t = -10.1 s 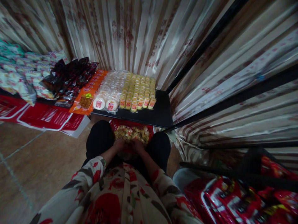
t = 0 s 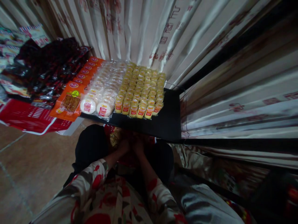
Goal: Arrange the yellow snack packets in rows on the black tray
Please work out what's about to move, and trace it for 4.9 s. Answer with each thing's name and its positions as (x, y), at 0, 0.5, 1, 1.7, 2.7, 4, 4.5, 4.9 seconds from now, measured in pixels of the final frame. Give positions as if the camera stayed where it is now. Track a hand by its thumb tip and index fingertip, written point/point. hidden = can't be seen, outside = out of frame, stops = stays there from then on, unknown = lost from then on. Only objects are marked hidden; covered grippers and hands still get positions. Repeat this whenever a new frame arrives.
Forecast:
yellow snack packet with red label: hidden hidden (140, 139) (159, 114) (157, 112) stops
right hand: (134, 141)/(134, 136) (133, 142)/(132, 138) (141, 146)/(141, 137) (161, 117)/(163, 111) (159, 116)/(160, 109) (145, 139)/(143, 136) (143, 139)/(140, 136) (141, 139)/(138, 139)

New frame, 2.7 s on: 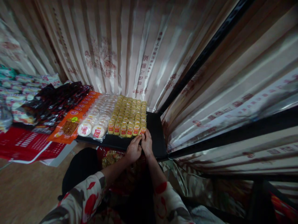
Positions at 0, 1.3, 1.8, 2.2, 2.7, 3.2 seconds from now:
yellow snack packet with red label: hidden hidden hidden hidden (133, 159) (152, 128)
left hand: (138, 147)/(142, 138) (126, 164)/(131, 161) (136, 157)/(138, 159) unknown
right hand: (144, 134)/(145, 129) (136, 159)/(134, 156) (134, 160)/(131, 157) (131, 157)/(128, 158) (134, 159)/(133, 155) (152, 131)/(152, 126)

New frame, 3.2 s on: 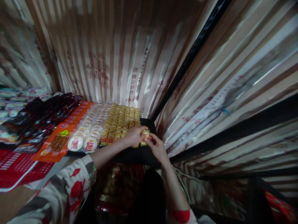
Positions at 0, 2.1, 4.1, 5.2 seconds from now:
yellow snack packet with red label: (146, 136) (141, 114) stops
left hand: (144, 134)/(148, 129) (147, 151)/(152, 140) unknown
right hand: (145, 139)/(146, 133) (148, 134)/(148, 130) (124, 170)/(121, 166) (139, 160)/(138, 150)

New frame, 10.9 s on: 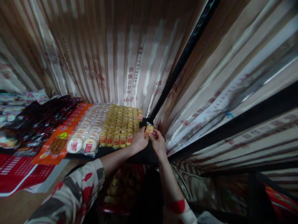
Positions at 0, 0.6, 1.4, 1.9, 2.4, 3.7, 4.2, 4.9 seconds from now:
yellow snack packet with red label: (149, 129) (144, 119) (142, 117) (142, 117) (141, 119) stops
left hand: (146, 135)/(147, 127) (142, 121)/(145, 118) (143, 121)/(143, 121) unknown
right hand: (149, 134)/(151, 129) (144, 122)/(144, 118) (141, 121)/(143, 117) (141, 121)/(141, 118) (145, 124)/(146, 120) (145, 154)/(138, 152) (123, 171)/(120, 169) (123, 171)/(120, 171)

